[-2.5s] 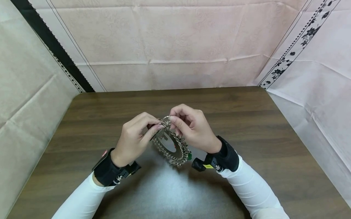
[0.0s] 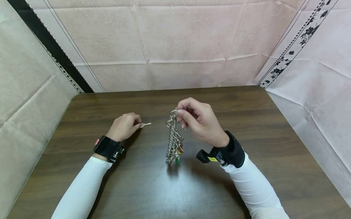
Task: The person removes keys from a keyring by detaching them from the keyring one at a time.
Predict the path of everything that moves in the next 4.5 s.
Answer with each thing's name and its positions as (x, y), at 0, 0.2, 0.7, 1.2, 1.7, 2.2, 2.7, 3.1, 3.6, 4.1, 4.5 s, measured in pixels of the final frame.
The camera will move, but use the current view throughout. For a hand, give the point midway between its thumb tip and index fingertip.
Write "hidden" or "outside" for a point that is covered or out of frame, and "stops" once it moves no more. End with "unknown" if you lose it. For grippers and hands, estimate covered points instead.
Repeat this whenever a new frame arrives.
large metal keyring holder with small rings: (174, 140) (175, 140) (175, 136) (172, 137) (168, 138) (168, 135) (171, 134) (167, 137) (159, 142) (156, 144) (156, 146)
left hand: (140, 125) (141, 126) (157, 120) (176, 134) (170, 138) (168, 137) (165, 130) (157, 124) (155, 123) stops
right hand: (177, 113) (177, 114) (176, 111) (171, 113) (169, 114) (170, 114) (170, 114) (169, 116) (168, 120) (168, 132) (158, 132)

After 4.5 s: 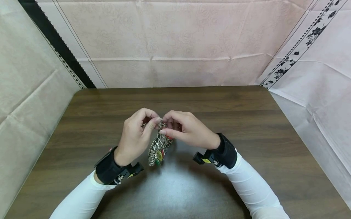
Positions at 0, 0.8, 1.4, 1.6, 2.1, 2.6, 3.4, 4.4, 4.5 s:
large metal keyring holder with small rings: (160, 144) (160, 147) (162, 146) (162, 147) (164, 148) (170, 144) (168, 143) (165, 145) (166, 146)
red key tag with white label: (169, 137) (167, 137) (175, 129) (177, 126) (177, 123) (181, 117) (176, 121) (174, 131) (174, 131)
left hand: (157, 120) (159, 122) (159, 121) (160, 121) (161, 121) (164, 123) (157, 120) stops
right hand: (161, 129) (161, 129) (163, 125) (162, 125) (164, 125) (169, 120) (165, 125) (168, 124) (168, 124)

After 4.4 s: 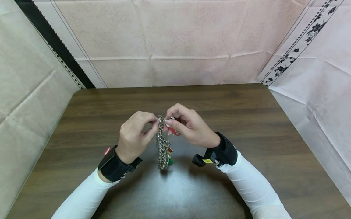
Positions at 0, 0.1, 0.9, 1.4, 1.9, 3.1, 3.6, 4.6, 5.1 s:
large metal keyring holder with small rings: (163, 144) (164, 145) (164, 150) (167, 152) (165, 148) (167, 145) (168, 143) (168, 144) (167, 148)
red key tag with white label: (172, 130) (172, 130) (173, 131) (172, 127) (170, 128) (166, 118) (167, 117) (163, 117) hidden
left hand: (153, 119) (155, 120) (158, 125) (164, 127) (159, 123) (160, 120) (159, 120) (159, 122) (159, 127)

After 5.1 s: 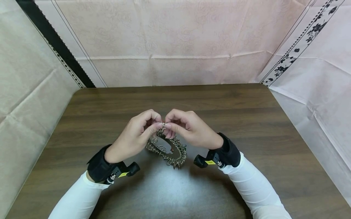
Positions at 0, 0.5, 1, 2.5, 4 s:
large metal keyring holder with small rings: (167, 147) (168, 143) (166, 144) (173, 148) (177, 145)
left hand: (160, 126) (162, 122) (160, 121) (167, 127) (170, 123)
right hand: (164, 128) (166, 122) (165, 122) (172, 124) (175, 123)

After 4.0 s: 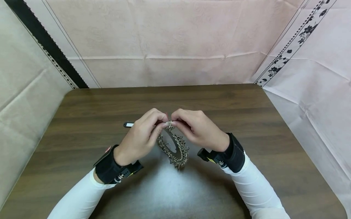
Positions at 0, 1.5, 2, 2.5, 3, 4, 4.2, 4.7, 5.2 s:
right hand: (171, 124) (171, 121) (170, 125) (170, 123) (171, 120) (169, 124) (170, 124) (171, 122) (174, 118)

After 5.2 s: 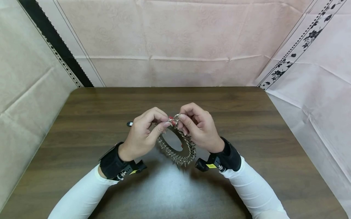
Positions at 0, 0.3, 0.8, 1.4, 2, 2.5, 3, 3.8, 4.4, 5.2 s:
large metal keyring holder with small rings: (176, 143) (178, 142) (178, 142) (179, 139) (180, 138) (183, 139) (185, 138) (188, 133) (181, 136) (172, 139)
red key tag with white label: (172, 120) (171, 117) (160, 113) (148, 113) (148, 126) (148, 128) (147, 125) (146, 131) hidden hidden
left hand: (167, 123) (161, 116) (148, 107) (145, 110) (144, 122) (145, 126) (143, 124) (143, 126) (170, 129) (173, 137)
right hand: (179, 117) (179, 117) (180, 117) (183, 114) (187, 112) (188, 112) (189, 111) (192, 108) (182, 112) (175, 118)

